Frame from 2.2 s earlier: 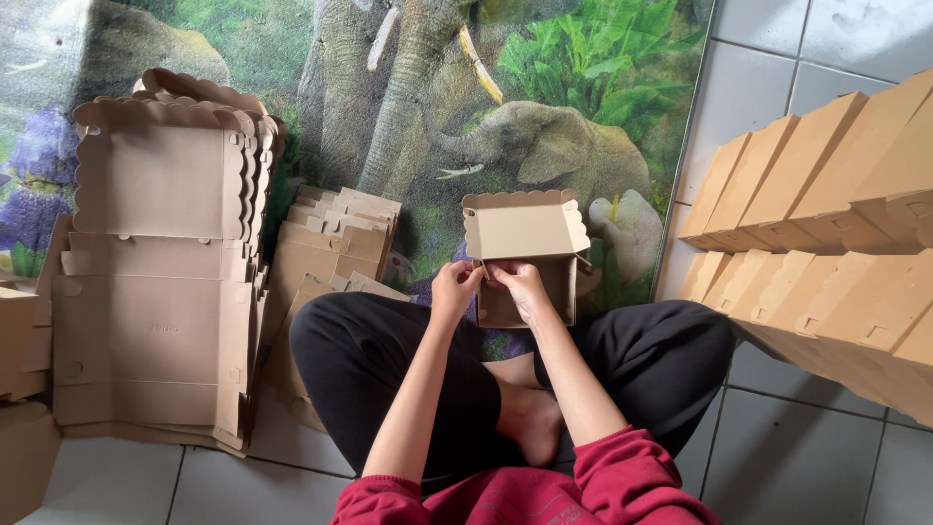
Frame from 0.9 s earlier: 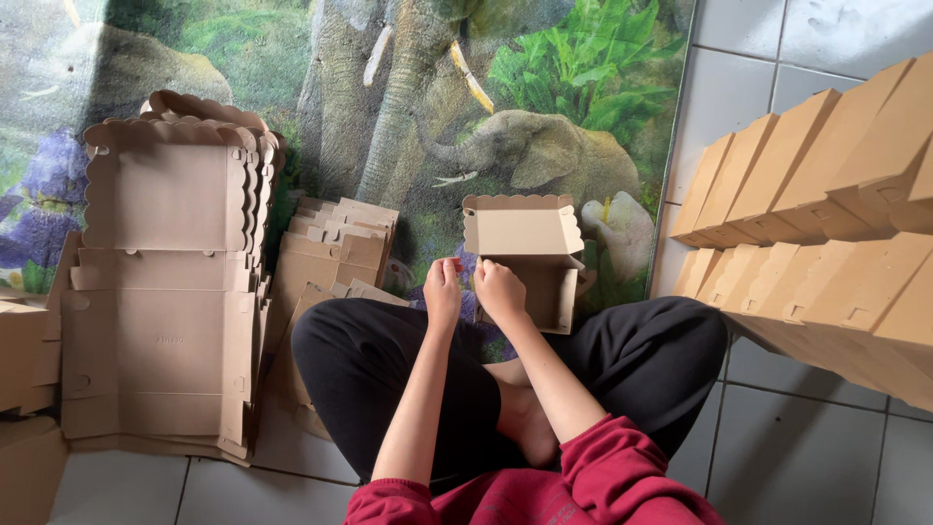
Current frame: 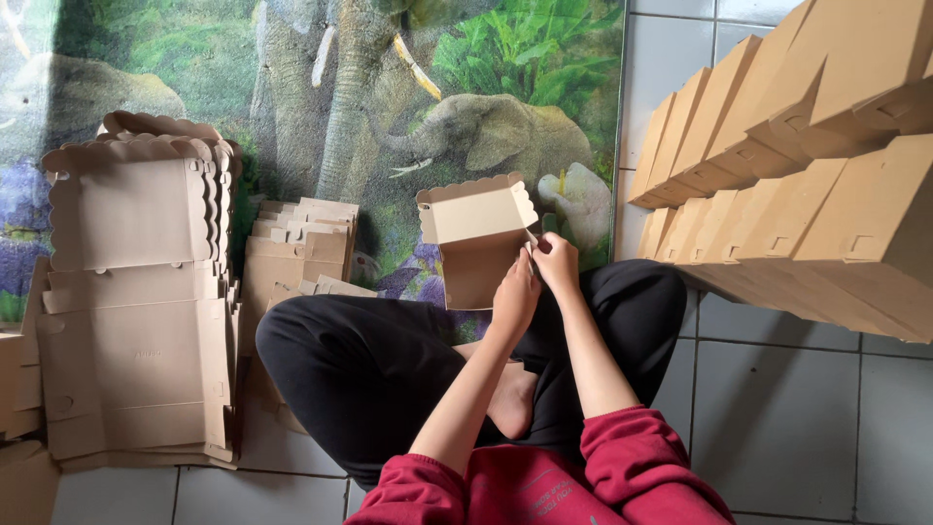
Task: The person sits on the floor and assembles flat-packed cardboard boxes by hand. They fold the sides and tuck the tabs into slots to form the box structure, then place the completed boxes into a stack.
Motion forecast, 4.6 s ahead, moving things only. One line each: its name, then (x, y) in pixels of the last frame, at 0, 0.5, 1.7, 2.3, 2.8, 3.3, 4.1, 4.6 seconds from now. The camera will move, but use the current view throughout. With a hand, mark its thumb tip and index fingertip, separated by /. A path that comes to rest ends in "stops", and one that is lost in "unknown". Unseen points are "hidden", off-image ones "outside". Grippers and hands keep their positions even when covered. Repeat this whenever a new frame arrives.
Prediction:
small brown cardboard box with scalloped lid: (480, 244) (487, 224) (464, 216) (443, 233) (454, 242) (455, 244) (463, 244) (472, 242)
left hand: (534, 278)/(524, 250) (501, 298)/(516, 278) (506, 233)/(501, 230) (469, 231)/(468, 226) (493, 256)/(491, 253) (495, 261)/(492, 259) (498, 252)/(495, 252) (495, 252)/(494, 246)
right hand: (531, 247)/(536, 244) (525, 244)/(530, 253) (504, 256)/(516, 241) (504, 246)/(509, 240) (499, 250)/(506, 244) (500, 254)/(507, 245) (494, 249)/(508, 258) (514, 252)/(520, 266)

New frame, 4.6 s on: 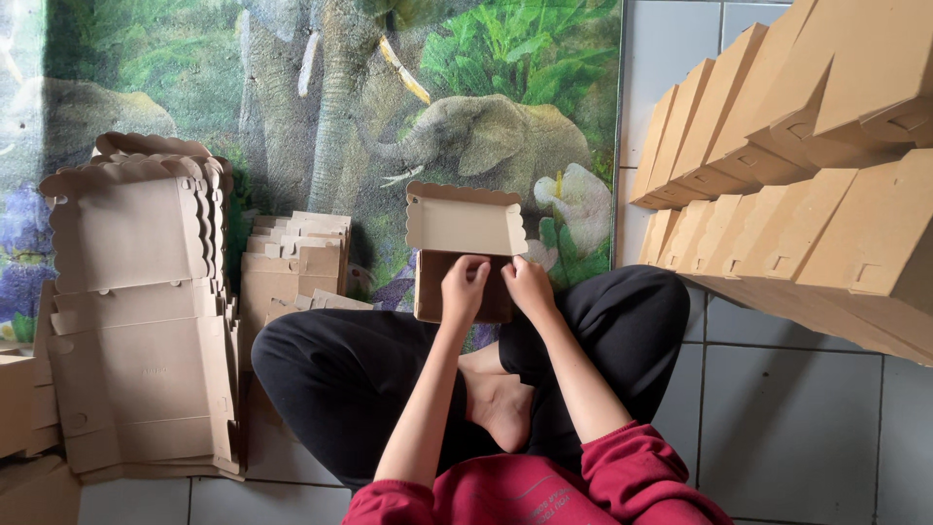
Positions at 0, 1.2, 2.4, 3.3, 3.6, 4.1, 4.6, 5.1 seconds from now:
small brown cardboard box with scalloped lid: (465, 254) (474, 234) (463, 282) (487, 216) (487, 216) (491, 211) (492, 214) (467, 239)
left hand: (488, 265)/(487, 258) (430, 286)/(413, 251) (383, 285)/(389, 276) (435, 329)/(449, 332) (436, 324)/(451, 323) (479, 290)/(479, 277) (484, 284)/(476, 277) (480, 314)/(466, 314)
right hand: (509, 262)/(516, 275) (527, 243)/(524, 245) (533, 307)/(498, 297) (524, 283)/(544, 256) (504, 284)/(507, 270) (508, 274)/(507, 269) (491, 278)/(498, 275) (486, 308)/(490, 303)

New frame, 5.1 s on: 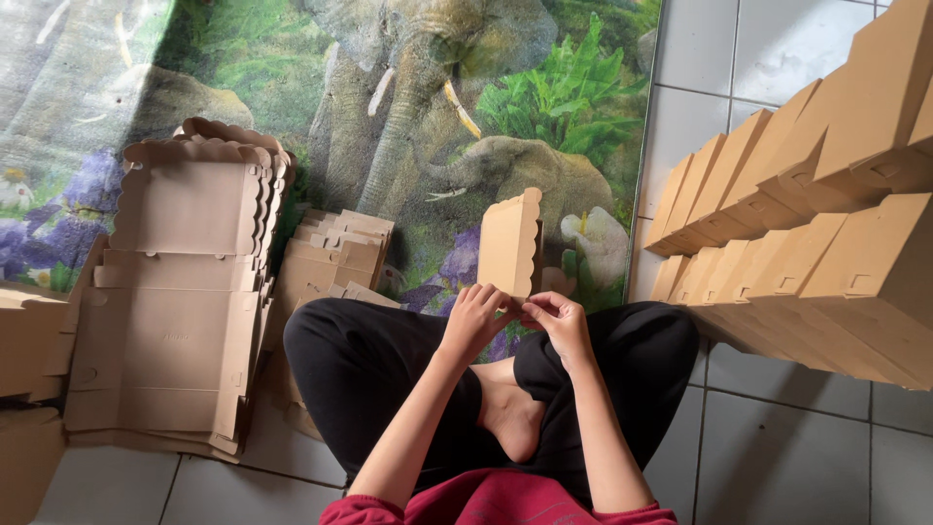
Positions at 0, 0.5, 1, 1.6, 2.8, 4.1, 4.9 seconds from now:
left hand: (516, 310)/(505, 307) (520, 318)/(505, 306) (508, 322)/(496, 312) (502, 320)/(503, 317) (496, 311)/(494, 309) (505, 313)/(501, 312) (506, 311)/(506, 309)
right hand: (521, 306)/(525, 302) (521, 306)/(524, 304) (513, 313)/(514, 308) (523, 311)/(526, 307) (506, 316)/(508, 313) (507, 316)/(509, 316) (514, 309)/(512, 307)

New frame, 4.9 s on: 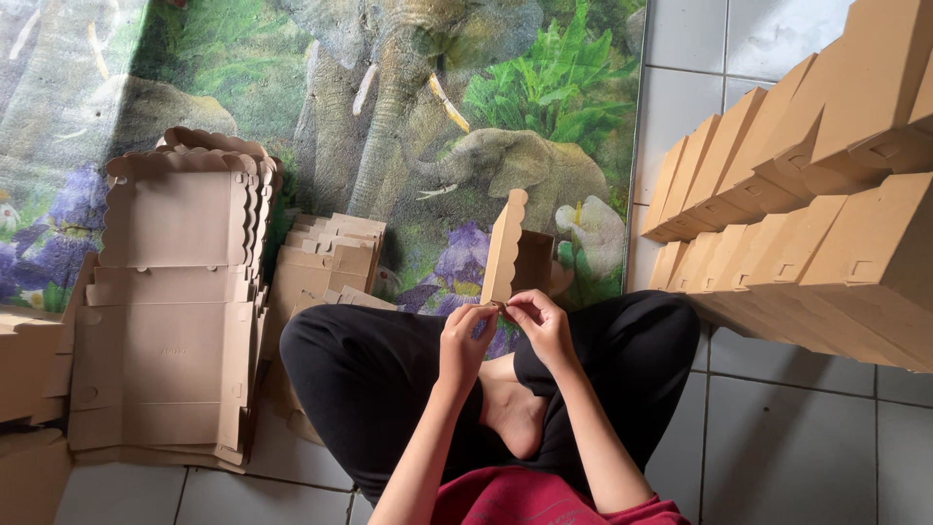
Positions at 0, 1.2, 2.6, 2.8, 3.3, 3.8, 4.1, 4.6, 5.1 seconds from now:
small brown cardboard box with scalloped lid: (513, 254) (514, 258) (499, 271) (499, 271) (495, 264) (500, 259) (503, 258) (502, 264) (511, 259)
left hand: (498, 312)/(497, 311) (506, 317)/(497, 317) (504, 319)/(487, 283) (504, 323)/(491, 286) (502, 324)/(484, 275) (503, 323)/(486, 273) (502, 319)/(488, 272) (470, 311)/(467, 265) (454, 290)/(467, 253)
right hand: (506, 308)/(505, 307) (511, 310)/(505, 313) (497, 330)/(492, 322) (502, 320)/(498, 324) (494, 319)/(506, 298) (499, 312)/(513, 304) (497, 313)/(507, 315) (503, 309)/(506, 300) (564, 270)/(560, 250)

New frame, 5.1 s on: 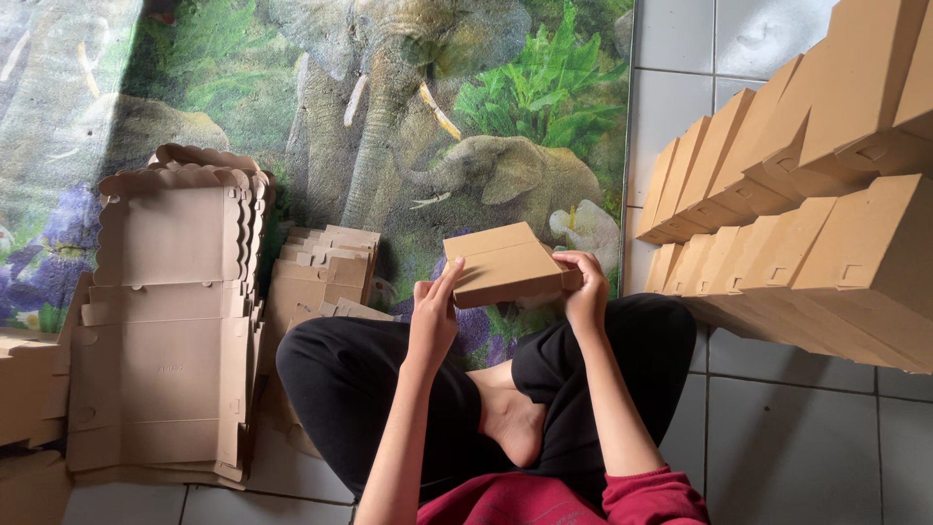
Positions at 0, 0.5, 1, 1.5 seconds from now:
left hand: (449, 300)/(461, 263) (502, 302)/(511, 294) (504, 303)/(502, 303) (502, 304)/(495, 302)
right hand: (559, 276)/(554, 257) (540, 301)/(541, 293) (515, 310)/(518, 301) (519, 307)/(523, 307)

